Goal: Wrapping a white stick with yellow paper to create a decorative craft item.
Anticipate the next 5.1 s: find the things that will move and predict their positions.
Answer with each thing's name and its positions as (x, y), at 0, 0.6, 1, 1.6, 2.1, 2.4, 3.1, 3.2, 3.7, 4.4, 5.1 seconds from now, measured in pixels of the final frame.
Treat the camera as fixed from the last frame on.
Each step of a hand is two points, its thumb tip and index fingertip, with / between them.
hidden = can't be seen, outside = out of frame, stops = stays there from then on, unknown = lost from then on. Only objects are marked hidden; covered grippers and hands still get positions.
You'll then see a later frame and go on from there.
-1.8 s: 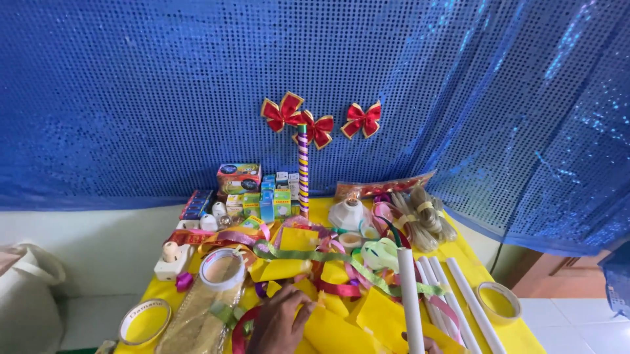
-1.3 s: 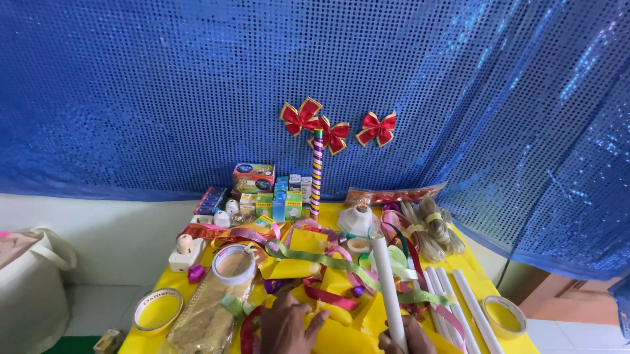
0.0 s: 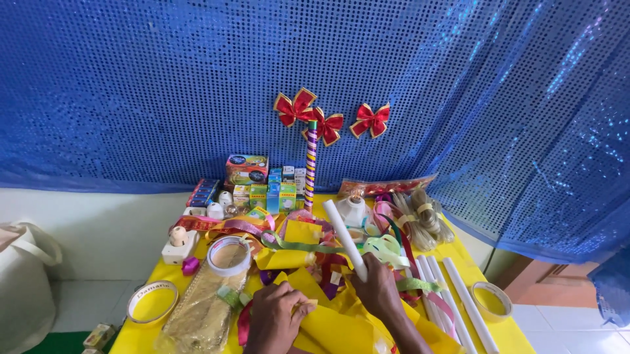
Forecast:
white stick: (346, 241) (377, 246) (363, 295) (373, 304) (385, 300) (380, 305) (371, 310) (371, 308) (339, 318) (339, 317) (360, 313)
yellow paper sheet with taped corners: (338, 328) (341, 328) (322, 320) (309, 316) (309, 304) (313, 298) (303, 304) (304, 302) (298, 302) (296, 294) (293, 284)
left hand: (315, 305)/(307, 304) (316, 298)/(314, 286) (313, 288)/(307, 276) (290, 327)/(255, 300) (289, 310)/(288, 303) (291, 298)/(290, 289) (280, 285)/(274, 273) (281, 285)/(275, 274) (289, 301)/(268, 266) (314, 343)/(314, 348) (280, 309)/(281, 310)
right hand: (348, 278)/(355, 267) (362, 279)/(366, 275) (335, 333)/(343, 329) (351, 337)/(355, 344) (368, 335)/(372, 334) (364, 339)/(370, 338) (359, 352)/(367, 339) (358, 348)/(367, 338) outside/(351, 348) (346, 351)/(357, 352) (347, 350)/(352, 341)

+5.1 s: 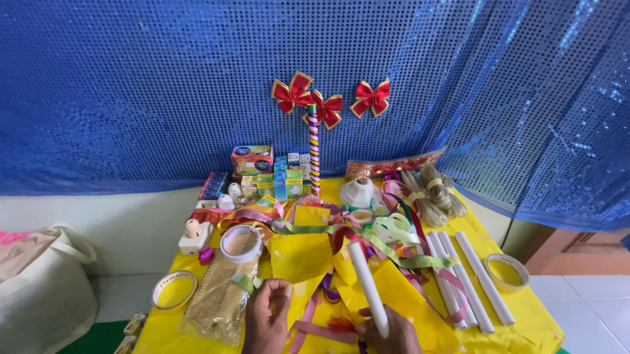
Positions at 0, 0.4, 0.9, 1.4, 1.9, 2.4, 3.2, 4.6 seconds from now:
white stick: (369, 290) (430, 275) (448, 265) (398, 268) (401, 276) (392, 290) (420, 273) (425, 279)
yellow paper sheet with taped corners: (299, 265) (275, 270) (282, 263) (318, 274) (342, 300) (338, 292) (327, 295) (317, 299)
small curled yellow paper: (392, 290) (377, 287) (373, 290) (398, 278) stops
left hand: (287, 290)/(289, 291) (251, 261)/(258, 258) (241, 240)/(253, 227) (271, 259)/(280, 237) (271, 292)/(298, 280) (317, 291)/(322, 270) (301, 308)/(299, 286) (289, 309)/(287, 291)
right hand: (357, 326)/(362, 317) (387, 302)/(395, 305) (410, 293)/(412, 288) (373, 301)/(369, 299) (367, 326)/(386, 323) (376, 341)/(377, 323) (383, 309)/(384, 301) (384, 311)/(390, 309)

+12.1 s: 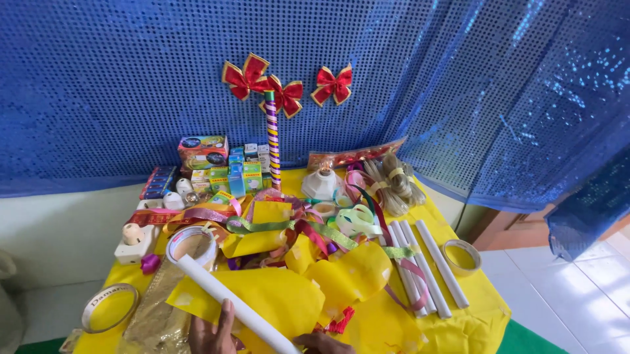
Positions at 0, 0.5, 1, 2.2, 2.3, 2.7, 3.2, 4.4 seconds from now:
white stick: (239, 308) (243, 307) (235, 312) (238, 315) (237, 313) (233, 310) (227, 298) (303, 274)
yellow paper sheet with taped corners: (254, 303) (254, 299) (249, 304) (253, 307) (253, 306) (260, 315) (233, 294) (236, 283)
long yellow paper sheet: (382, 323) (382, 323) (382, 323) (372, 276) (365, 274) (345, 284) (315, 273) (313, 261)
small curled yellow paper: (352, 275) (351, 271) (385, 173) (360, 225) stops
left hand: (227, 303)/(207, 286) (231, 302)/(218, 286) (222, 303)/(211, 287) (227, 304)/(216, 285) (228, 305)/(216, 286) (230, 305)/(225, 291) (237, 308)/(227, 298) (220, 257)/(196, 236)
right hand: (311, 353)/(295, 343) (359, 279)/(356, 274) (414, 192)/(413, 184) (418, 254)/(394, 248) (407, 252)/(392, 254) (312, 226)/(302, 226) (258, 348)/(246, 342) (293, 283)/(303, 282)

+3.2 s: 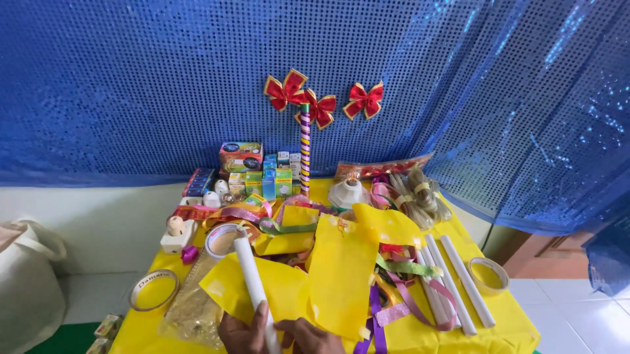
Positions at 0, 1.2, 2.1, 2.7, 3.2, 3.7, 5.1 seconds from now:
white stick: (256, 293) (327, 278) (341, 265) (346, 270) (336, 279) (340, 278) (338, 256)
long yellow paper sheet: (342, 275) (339, 265) (349, 257) (357, 263) (351, 274) (351, 276) (366, 243)
purple ribbon: (374, 320) (374, 320) (374, 320) (374, 320) (374, 320) (374, 320) (415, 299)
left hand: (264, 302)/(255, 293) (252, 253)/(232, 232) (328, 255)/(322, 246) (339, 271)/(330, 274) (328, 253)/(321, 252) (339, 241)/(333, 244) (344, 234)/(341, 224)
right hand: (285, 339)/(274, 332) (319, 285)/(326, 286) (332, 276)/(341, 272) (336, 279)/(342, 276) (326, 289)/(334, 287) (331, 292)/(338, 289) (341, 291)/(350, 268)

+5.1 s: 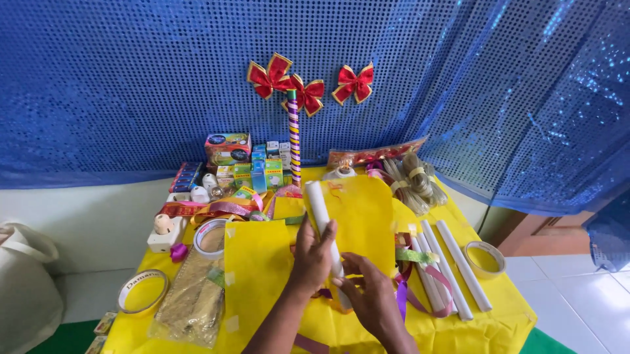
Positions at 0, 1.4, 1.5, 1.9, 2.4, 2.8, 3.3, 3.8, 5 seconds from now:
white stick: (329, 246) (306, 268) (313, 269) (322, 271) (321, 274) (322, 274) (324, 275) (310, 270) (292, 258)
long yellow paper sheet: (356, 231) (335, 254) (337, 261) (343, 273) (346, 274) (352, 273) (353, 276) (331, 260) (321, 252)
purple ribbon: (402, 295) (359, 229) (374, 236) stops
left hand: (334, 223)/(330, 213) (309, 240)/(311, 233) (322, 247)/(323, 225) (334, 253)/(331, 227) (331, 255)/(328, 226) (332, 255)/(330, 228) (335, 253)/(335, 235) (300, 237)/(301, 231) (282, 226)/(284, 218)
right hand: (333, 282)/(342, 257) (345, 241)/(349, 231) (332, 242)/(333, 229) (345, 228)/(342, 224) (372, 216)/(364, 223) (395, 212)/(387, 213) (393, 217)/(384, 217) (403, 228)/(417, 221) (400, 260)/(413, 231)

